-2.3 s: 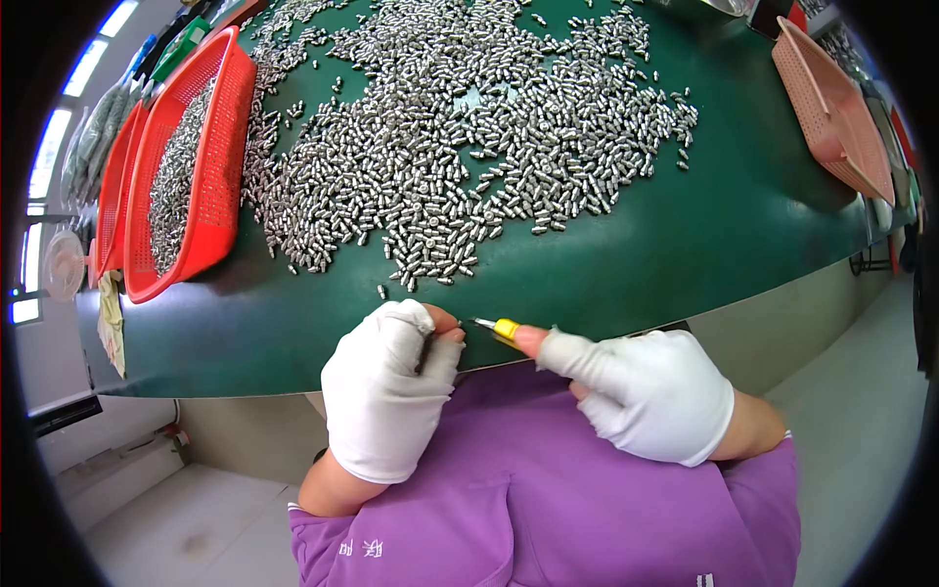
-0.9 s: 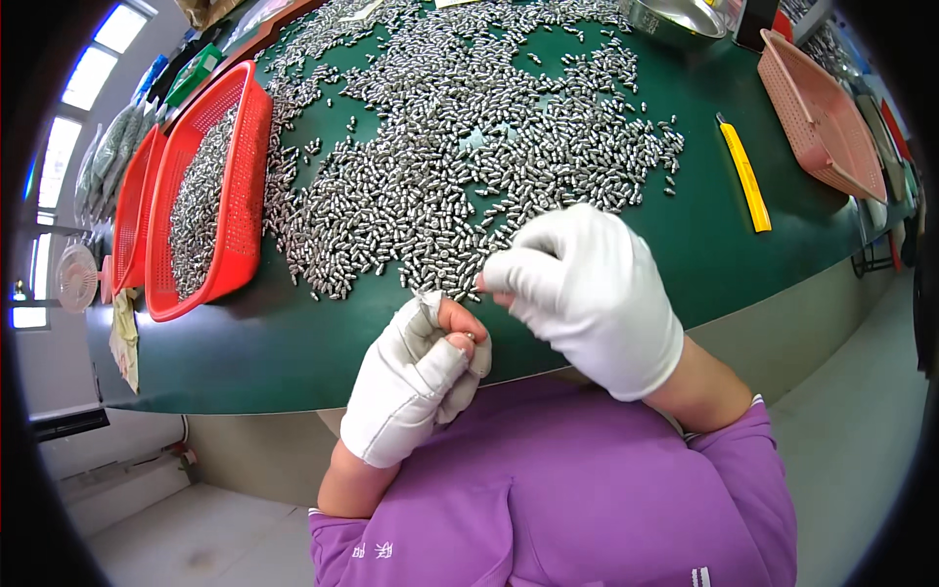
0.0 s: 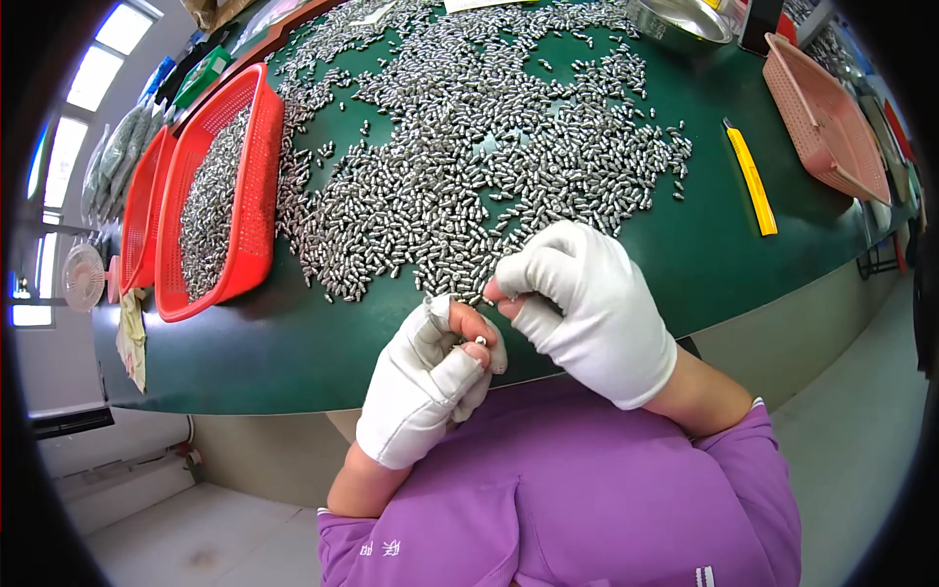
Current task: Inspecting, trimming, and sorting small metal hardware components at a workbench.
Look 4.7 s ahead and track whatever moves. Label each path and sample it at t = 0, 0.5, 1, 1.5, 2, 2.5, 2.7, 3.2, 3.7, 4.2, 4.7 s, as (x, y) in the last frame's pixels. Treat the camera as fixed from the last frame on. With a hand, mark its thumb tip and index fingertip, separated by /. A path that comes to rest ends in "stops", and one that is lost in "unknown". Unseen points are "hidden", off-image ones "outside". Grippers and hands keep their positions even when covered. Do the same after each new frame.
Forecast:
handful of small silver metal parts: hidden (442, 333) (440, 327) (445, 334) (451, 341) (448, 338) (446, 337) (443, 334) (447, 330) (451, 326) (462, 325)
left hand: (482, 342)/(480, 335) (434, 331)/(454, 313) (448, 329)/(451, 309) (467, 339)/(471, 332) (444, 321)/(467, 331) (465, 336)/(468, 329) (462, 337)/(468, 333) (449, 335)/(464, 314) (461, 337)/(461, 331) (473, 318)/(481, 314) (462, 319)/(475, 309)
right hand: (504, 313)/(502, 300) (510, 307)/(505, 295) (508, 310)/(506, 298) (500, 313)/(493, 299) (510, 289)/(515, 281) (485, 327)/(480, 314) (519, 288)/(514, 274) (503, 281)/(505, 270) (505, 296)/(512, 277) (508, 288)/(502, 272) (521, 282)/(533, 266)

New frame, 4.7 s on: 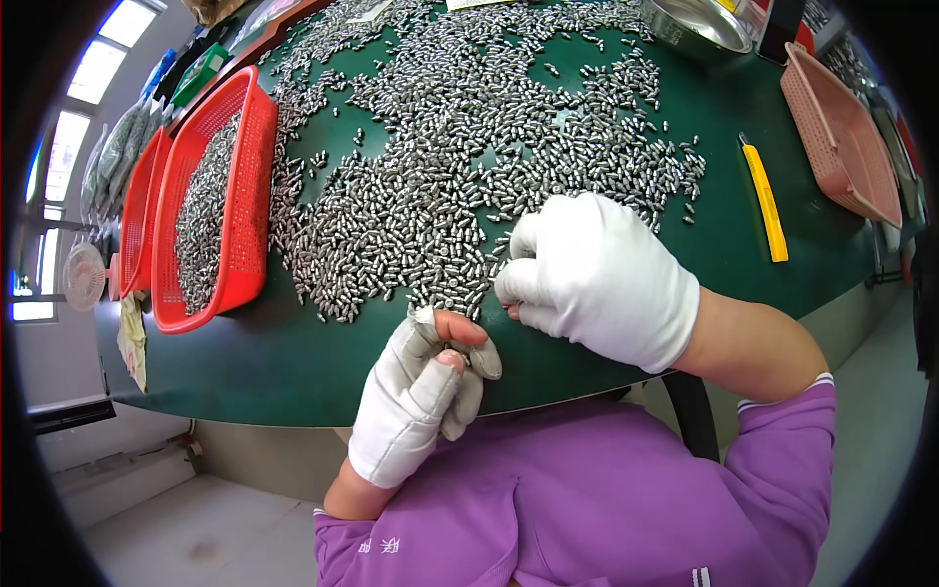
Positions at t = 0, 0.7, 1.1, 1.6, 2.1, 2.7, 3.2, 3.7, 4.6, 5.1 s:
small silver oval metal part: hidden hidden hidden hidden (495, 278) (485, 321) (467, 341) hidden hidden hidden
left hand: (456, 347)/(470, 334) (465, 343)/(471, 335) (449, 353)/(458, 328) (475, 344)/(475, 337) (454, 339)/(470, 345) (469, 346)/(471, 330) (462, 338)/(474, 339) (456, 344)/(469, 340) (448, 329)/(467, 345) (449, 328)/(463, 332)
right hand: (519, 306)/(532, 289) (502, 325)/(496, 307) (519, 294)/(532, 289) (497, 334)/(494, 318) (509, 277)/(517, 263) (502, 316)/(507, 300) (511, 285)/(505, 269) (518, 295)/(528, 279) (501, 296)/(489, 276) (496, 296)/(487, 284)

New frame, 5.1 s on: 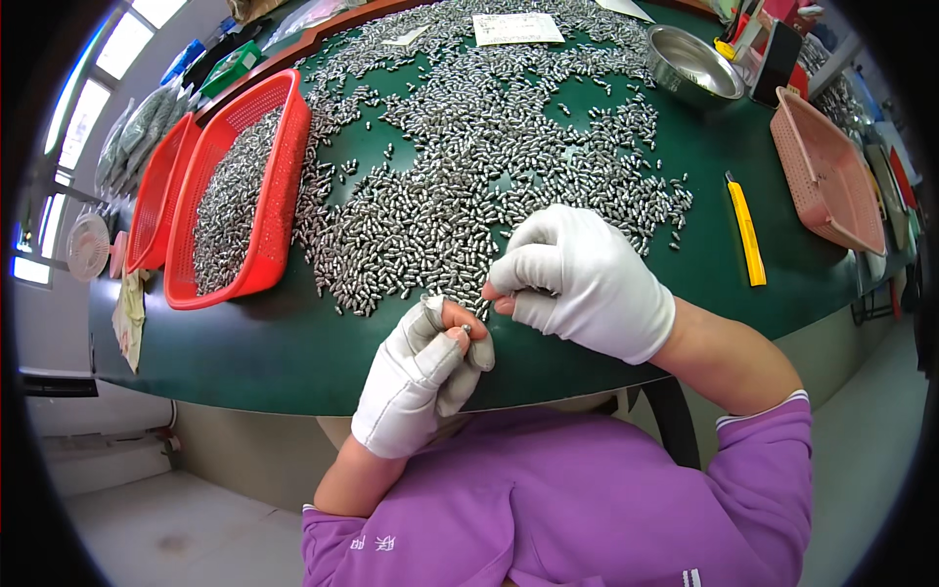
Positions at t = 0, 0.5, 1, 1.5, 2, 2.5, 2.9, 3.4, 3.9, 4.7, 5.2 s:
handful of small silver metal parts: (464, 349) (393, 251) (383, 187) (403, 212) (410, 217) (417, 222) (423, 226) (431, 234) (427, 228) hidden hidden
left hand: (462, 326)/(473, 333) (375, 234)/(396, 227) (382, 164)/(386, 150) (407, 176)/(417, 171) (445, 197)/(452, 186) (433, 186)/(440, 190) (431, 189)/(441, 188) (439, 198)/(451, 198) (430, 187)/(447, 195) (447, 201)/(457, 202) (444, 202)/(454, 202)
right hand: (504, 303)/(499, 289) (522, 260)/(522, 251) (509, 174)/(501, 160) (493, 169)/(495, 160) (456, 189)/(454, 177) (510, 164)/(509, 153) (469, 174)/(469, 162) (490, 170)/(475, 143) (494, 163)/(501, 155) (471, 189)/(452, 165) (501, 180)/(501, 171)

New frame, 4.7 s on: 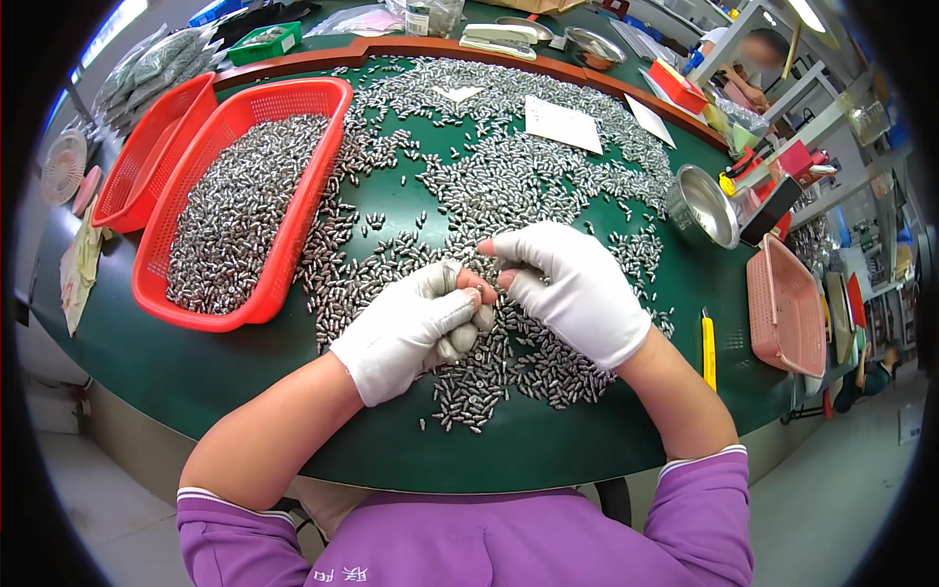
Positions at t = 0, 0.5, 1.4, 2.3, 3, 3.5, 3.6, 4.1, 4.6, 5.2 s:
left hand: (478, 294)/(485, 295) (476, 295)/(483, 295) (459, 286)/(466, 288) (458, 273)/(471, 283) (485, 302)/(483, 302) (485, 304)/(481, 302) (482, 300)/(479, 301) (476, 295)/(480, 294) (476, 291)/(478, 290) (460, 273)/(460, 274)
right hand: (500, 286)/(488, 258) (518, 276)/(519, 267) (616, 187)/(621, 182) (529, 276)/(530, 265) (501, 309)/(507, 287) (498, 317)/(490, 290) (501, 308)/(493, 282) (505, 302)/(495, 285) (507, 294)/(502, 279) (519, 284)/(512, 263)

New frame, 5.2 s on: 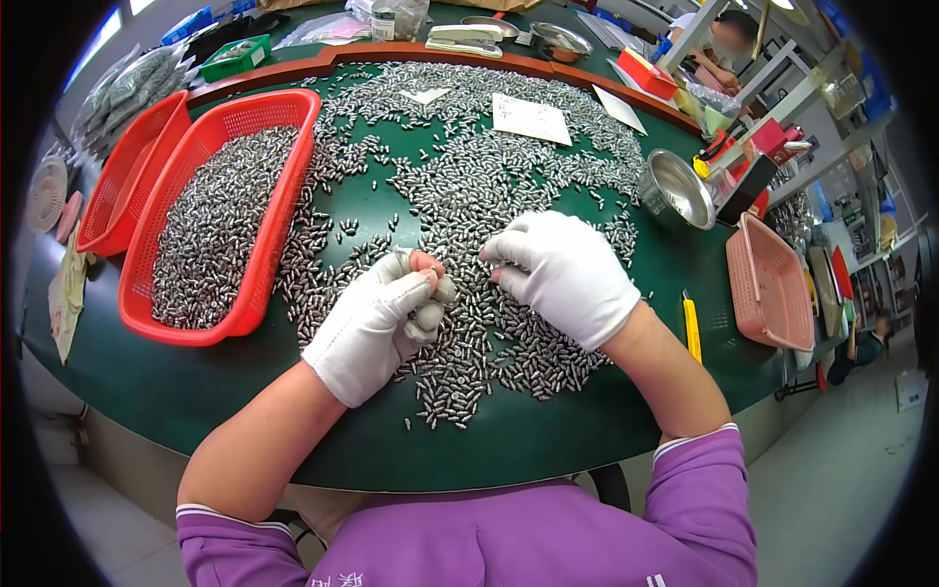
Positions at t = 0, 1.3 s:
left hand: (437, 272)/(437, 273) (443, 277)/(455, 289)

